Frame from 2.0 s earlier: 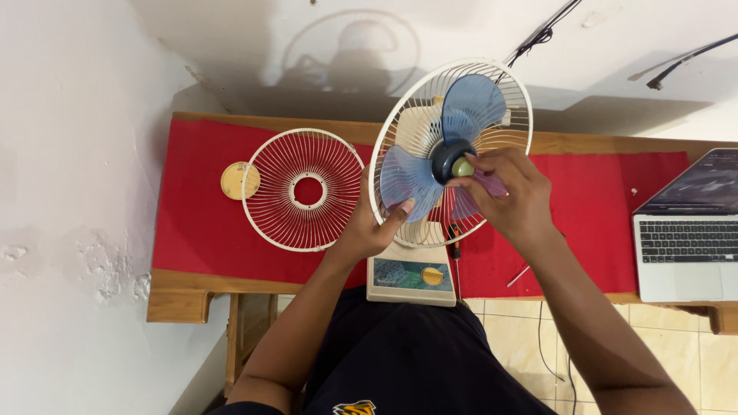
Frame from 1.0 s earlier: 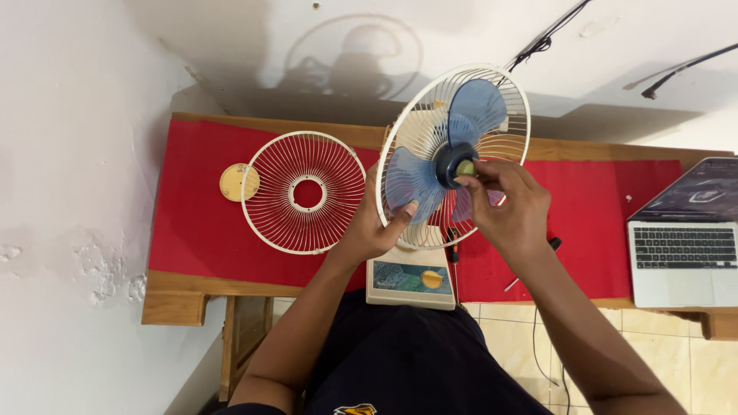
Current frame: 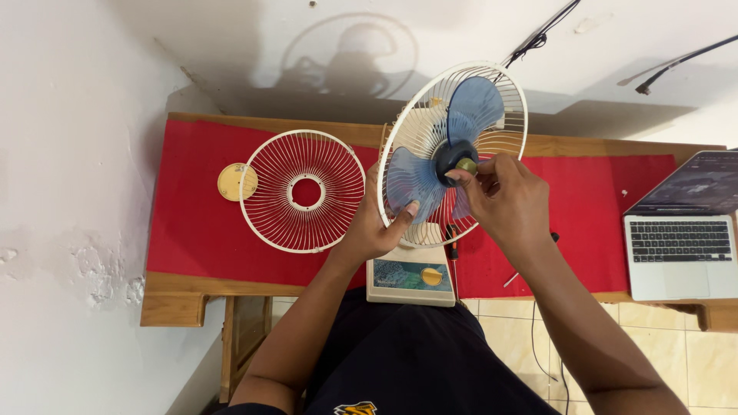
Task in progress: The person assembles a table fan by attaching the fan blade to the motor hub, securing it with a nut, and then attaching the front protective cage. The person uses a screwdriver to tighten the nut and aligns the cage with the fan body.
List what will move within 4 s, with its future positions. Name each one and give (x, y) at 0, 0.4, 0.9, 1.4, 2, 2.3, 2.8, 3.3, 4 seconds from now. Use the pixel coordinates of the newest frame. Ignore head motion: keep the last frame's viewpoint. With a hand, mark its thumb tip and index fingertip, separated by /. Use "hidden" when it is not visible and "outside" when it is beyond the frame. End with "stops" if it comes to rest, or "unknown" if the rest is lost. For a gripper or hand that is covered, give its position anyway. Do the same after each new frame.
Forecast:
right hand: (450, 174)/(484, 179) (467, 178)/(468, 161) (463, 178)/(470, 157) (460, 182)/(476, 162) (465, 193)/(463, 176) (468, 184)/(479, 166) (467, 181)/(474, 167) stops

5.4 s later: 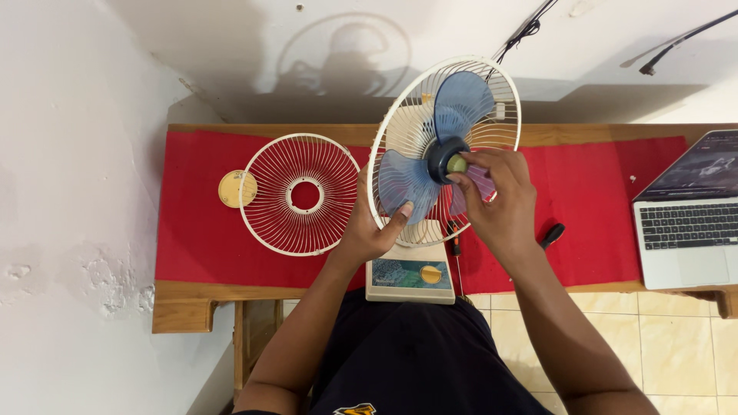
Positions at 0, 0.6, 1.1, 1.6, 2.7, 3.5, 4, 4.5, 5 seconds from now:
table fan with blue blades: (432, 183) (431, 185) (433, 182) (432, 181) (435, 173) (432, 157) (445, 157) (547, 169) (516, 174)
yellow-green blade nut: (457, 165) (456, 168) (458, 161) (457, 160) (460, 155) (450, 124) (460, 117) (589, 125) (544, 136)
left hand: (409, 209)/(385, 160) (408, 210)/(387, 159) (408, 205)/(383, 155) (408, 205)/(383, 155) (408, 198)/(384, 151) (403, 163)/(387, 129) (407, 151)/(389, 124) (249, 206)/(241, 203) (261, 204)/(259, 213)
right hand: (451, 175)/(466, 154) (461, 175)/(464, 161) (451, 169)/(466, 155) (463, 169)/(452, 165) (444, 161)/(469, 147) (416, 226)/(424, 199) (419, 224)/(432, 186) (499, 214)/(503, 210) (477, 216)/(476, 221)

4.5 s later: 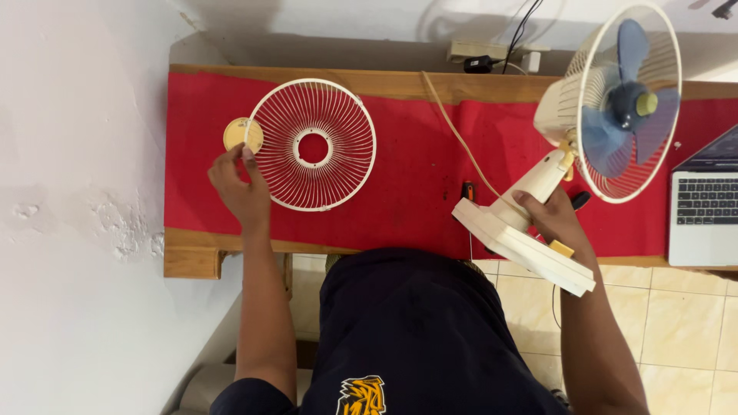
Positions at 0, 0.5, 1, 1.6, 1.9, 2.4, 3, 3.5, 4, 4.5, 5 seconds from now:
table fan with blue blades: (582, 150) (549, 151) (532, 146) (553, 150) stops
yellow-green blade nut: (646, 104) (594, 110) (560, 100) (586, 104) stops
white wire front fan cage: (311, 146) (313, 131) (340, 136) (379, 147) (379, 147) (385, 148) (369, 138) (362, 141) (355, 144) stops
round yellow center cap: (243, 136) (243, 136) (243, 136) (243, 136) (255, 121) (276, 131) (343, 135) (359, 143) (351, 145) stops
left hand: (250, 149)/(242, 145) (265, 149)/(263, 158) (285, 148)/(291, 156) (294, 139)/(291, 147) (283, 130)/(252, 118) (301, 143)/(286, 140) (344, 154)/(328, 127) (351, 149)/(364, 131) stops
right hand: (517, 193)/(522, 190) (492, 192)/(490, 197) (468, 210)/(481, 190) (546, 212)/(558, 215) (508, 223)/(507, 205) (421, 185)/(416, 184) (413, 182)/(412, 174) stops

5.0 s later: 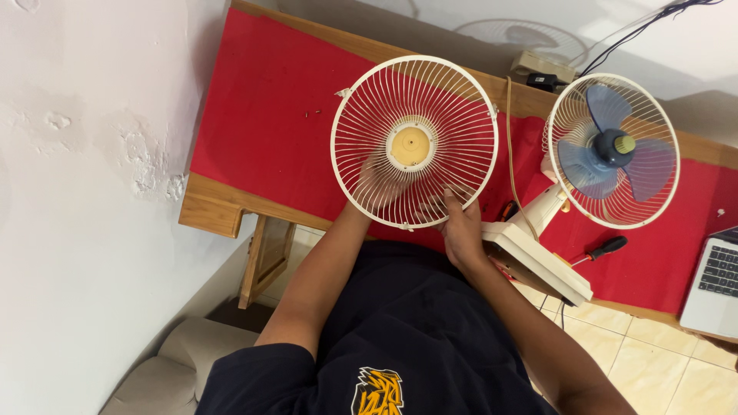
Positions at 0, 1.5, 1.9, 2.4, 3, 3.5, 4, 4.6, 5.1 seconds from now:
left hand: (393, 144)/(415, 132) (380, 137)/(404, 129) (380, 136)/(405, 129) (382, 136)/(406, 131) (385, 137)/(411, 135) (384, 138)/(410, 137) (380, 137)/(408, 138) (382, 140)/(405, 139) (376, 141)/(402, 135)

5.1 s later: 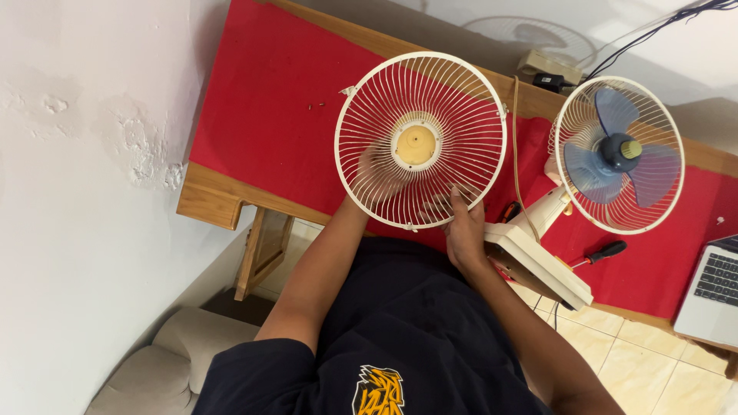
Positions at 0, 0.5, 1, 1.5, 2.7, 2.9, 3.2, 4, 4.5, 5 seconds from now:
left hand: (382, 136)/(409, 131) (384, 134)/(408, 126) (386, 137)/(408, 130) (384, 137)/(408, 133) (382, 130)/(412, 123) (390, 133)/(414, 128) (389, 135)/(415, 132) (370, 127)/(411, 122) (367, 124)/(411, 119) (365, 123)/(408, 116)

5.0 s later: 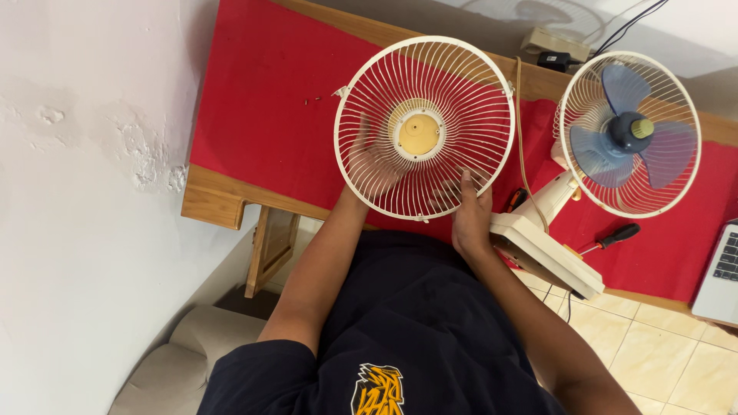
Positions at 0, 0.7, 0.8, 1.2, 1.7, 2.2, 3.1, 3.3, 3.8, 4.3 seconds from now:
left hand: (362, 116)/(406, 107) (382, 122)/(408, 110) (382, 120)/(409, 109) (380, 120)/(407, 111) (379, 119)/(405, 110) (383, 123)/(412, 114) (376, 119)/(405, 110) (379, 118)/(409, 110) (370, 118)/(396, 107) (368, 117)/(395, 107)

